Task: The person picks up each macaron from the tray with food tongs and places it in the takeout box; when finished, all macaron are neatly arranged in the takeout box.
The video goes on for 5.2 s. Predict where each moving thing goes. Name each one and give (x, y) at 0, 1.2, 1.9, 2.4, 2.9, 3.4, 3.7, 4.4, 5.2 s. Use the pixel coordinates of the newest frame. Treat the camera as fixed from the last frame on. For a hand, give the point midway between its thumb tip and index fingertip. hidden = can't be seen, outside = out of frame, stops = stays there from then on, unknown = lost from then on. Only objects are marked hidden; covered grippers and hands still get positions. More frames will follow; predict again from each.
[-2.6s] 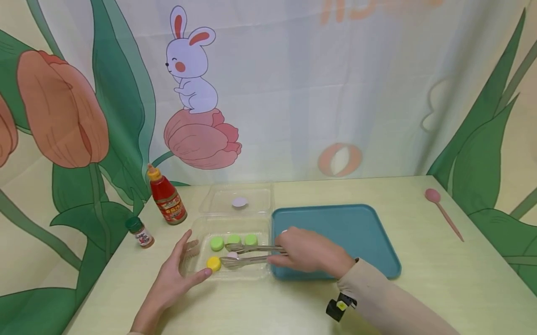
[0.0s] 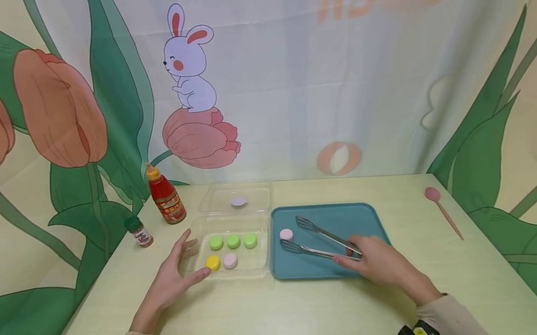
metal food tongs: (326, 244) (318, 244) (299, 225) (282, 243) (274, 250) (273, 251) (274, 251) (333, 193) (425, 212)
pink macaron: (286, 234) (287, 234) (267, 216) (249, 242) (246, 255) (248, 256) stops
right hand: (335, 251) (326, 250) (315, 236) (300, 248) (291, 251) (285, 250) (286, 253) (338, 207) (418, 217)

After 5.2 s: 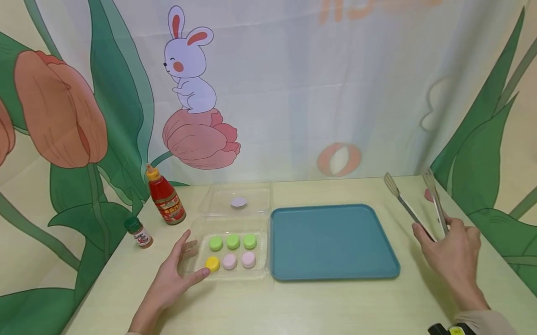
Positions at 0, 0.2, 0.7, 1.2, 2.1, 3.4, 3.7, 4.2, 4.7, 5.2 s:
metal food tongs: (425, 213) (424, 221) (420, 233) (415, 231) stops
clear plastic hinged takeout box: (232, 233) (232, 233) (232, 233) (232, 233) (232, 233) (229, 237) (228, 244) stops
right hand: (418, 218) (416, 223) (413, 234) (389, 213) (274, 204) (270, 206) (270, 208) (269, 220) (264, 238) (263, 241)

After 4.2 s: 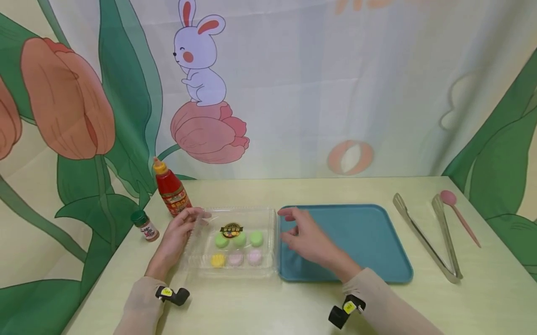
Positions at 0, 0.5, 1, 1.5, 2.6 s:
left hand: (205, 213) (203, 212) (189, 237) (193, 245) (195, 246)
right hand: (277, 218) (271, 236) (271, 239) stops

